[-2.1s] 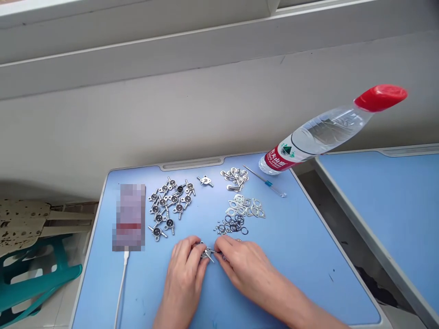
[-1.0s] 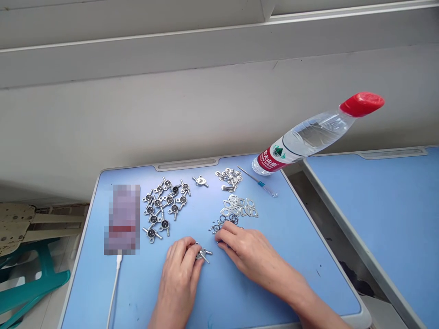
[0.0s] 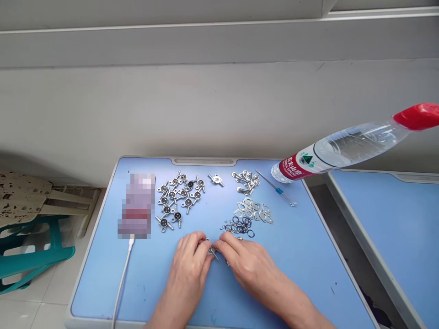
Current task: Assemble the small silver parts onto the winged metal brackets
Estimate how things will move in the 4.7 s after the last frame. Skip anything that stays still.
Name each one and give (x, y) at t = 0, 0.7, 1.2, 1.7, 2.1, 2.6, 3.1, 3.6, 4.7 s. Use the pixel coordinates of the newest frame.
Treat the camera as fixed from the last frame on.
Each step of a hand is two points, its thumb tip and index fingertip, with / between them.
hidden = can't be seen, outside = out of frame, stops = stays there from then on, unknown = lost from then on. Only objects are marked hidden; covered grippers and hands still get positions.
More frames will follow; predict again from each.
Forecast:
small thin screwdriver: (235, 254) (232, 260) (257, 247) (234, 250) (233, 251) (226, 256) (233, 253) (229, 254) (228, 258)
right hand: (230, 248)/(217, 251) (230, 246)/(220, 251) (250, 239)/(245, 256) (239, 251)/(232, 260) (232, 249)/(226, 256) (235, 255)/(210, 246) (239, 253)/(220, 249) (248, 256)/(224, 263) (235, 255)/(216, 259)

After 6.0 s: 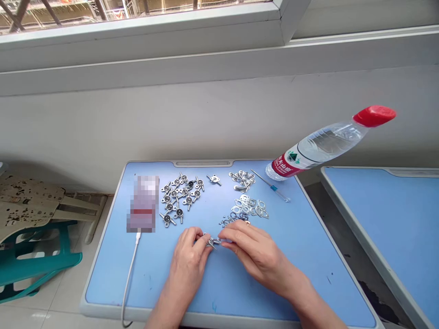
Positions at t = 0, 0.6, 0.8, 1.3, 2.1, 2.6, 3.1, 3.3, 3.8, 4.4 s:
small thin screwdriver: (224, 240) (223, 238) (222, 239) (222, 241) (224, 242) (227, 230) (253, 227) hidden hidden hidden
left hand: (205, 243)/(212, 237) (206, 244)/(212, 238) (206, 243)/(213, 237) (206, 244)/(212, 239) (206, 244)/(211, 240) (211, 250)/(209, 233) (214, 245)/(210, 233) (217, 240)/(212, 236) (211, 238)/(212, 238) (210, 240)/(211, 240)
right hand: (228, 240)/(219, 243) (224, 237)/(216, 230) (229, 242)/(208, 231) (227, 242)/(211, 234) (223, 243)/(214, 243) (225, 229)/(218, 232) (248, 224)/(244, 232) (238, 233)/(238, 240) (235, 232)/(235, 239) (230, 233)/(224, 238)

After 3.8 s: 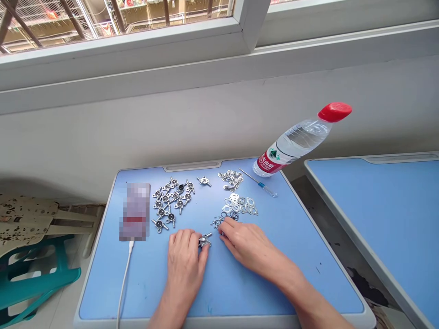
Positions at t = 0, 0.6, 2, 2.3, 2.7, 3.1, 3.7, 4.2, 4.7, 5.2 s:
small thin screwdriver: hidden hidden (230, 233) (216, 236) (217, 238) (213, 241) (209, 242) (205, 242) (208, 242) (209, 241)
left hand: (203, 240)/(203, 240) (202, 242)/(203, 242) (201, 247)/(203, 246) (203, 248)/(204, 242) (202, 245)/(204, 246) stops
right hand: (226, 232)/(226, 239) (219, 233)/(214, 239) (225, 222)/(219, 234) (222, 230)/(218, 241) (215, 237)/(212, 247) (212, 240)/(198, 236) (215, 239)/(200, 237) (210, 240)/(200, 241) (212, 241)/(195, 233) (218, 239)/(200, 235)

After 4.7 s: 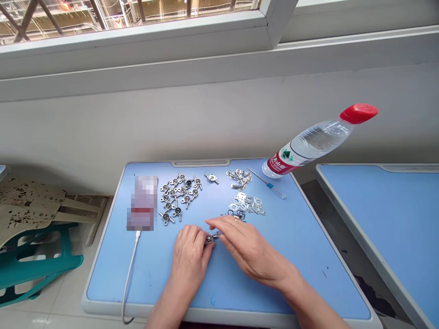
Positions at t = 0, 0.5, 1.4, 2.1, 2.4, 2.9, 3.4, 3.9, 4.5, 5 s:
small thin screwdriver: (217, 235) (219, 234) (218, 239) (226, 231) (225, 235) (225, 231) (225, 235) (223, 243) (215, 251) (216, 250)
right hand: (221, 234)/(204, 225) (228, 233)/(210, 227) (226, 238)/(209, 236) (229, 229)/(216, 229) (228, 233)/(216, 234) (228, 230)/(218, 231) (225, 233)/(220, 237) (222, 243)/(216, 248) (217, 249)/(205, 255) (218, 250)/(202, 247)

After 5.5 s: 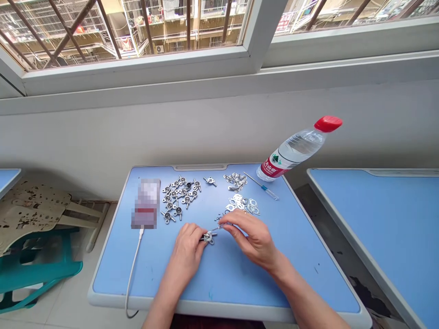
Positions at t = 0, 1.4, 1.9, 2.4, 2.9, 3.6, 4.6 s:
small thin screwdriver: (221, 227) (217, 237) (217, 231) (222, 232) (218, 230) (219, 234) hidden
right hand: (225, 225)/(218, 228) (226, 234)/(207, 238) (218, 229)/(212, 234) (216, 229)/(216, 233) (225, 226)/(214, 230) (220, 232)/(213, 237) (213, 237)/(199, 231)

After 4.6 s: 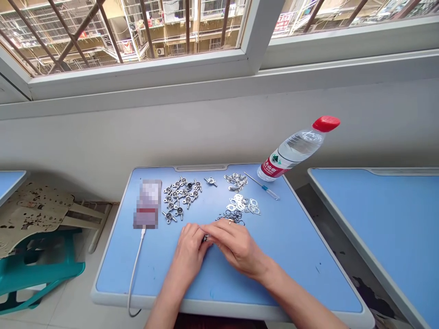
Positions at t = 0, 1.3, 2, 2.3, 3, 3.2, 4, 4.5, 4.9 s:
winged metal bracket with silver cover: (206, 239) (210, 238) (213, 238) (213, 234) (213, 181) stops
small thin screwdriver: hidden (218, 233) (222, 230) (248, 221) (252, 214) (248, 216) (253, 211) (259, 206) (258, 206)
winged metal bracket with dark center: hidden hidden hidden hidden hidden hidden hidden (191, 194) (204, 223)
left hand: (208, 236)/(211, 238) (208, 240)/(211, 239) (206, 238)/(210, 239) (206, 230)/(210, 230) (213, 191)/(216, 192) (213, 187)/(217, 189) (174, 210)/(181, 205) (193, 205)/(202, 197) (193, 221)/(206, 216)
right hand: (214, 235)/(201, 230) (222, 229)/(213, 235) (220, 227)/(215, 235) (241, 217)/(237, 220) (258, 211)/(253, 211) (256, 212)/(251, 211) (256, 207)/(250, 207) (255, 203)/(249, 202) (253, 203)/(248, 204)

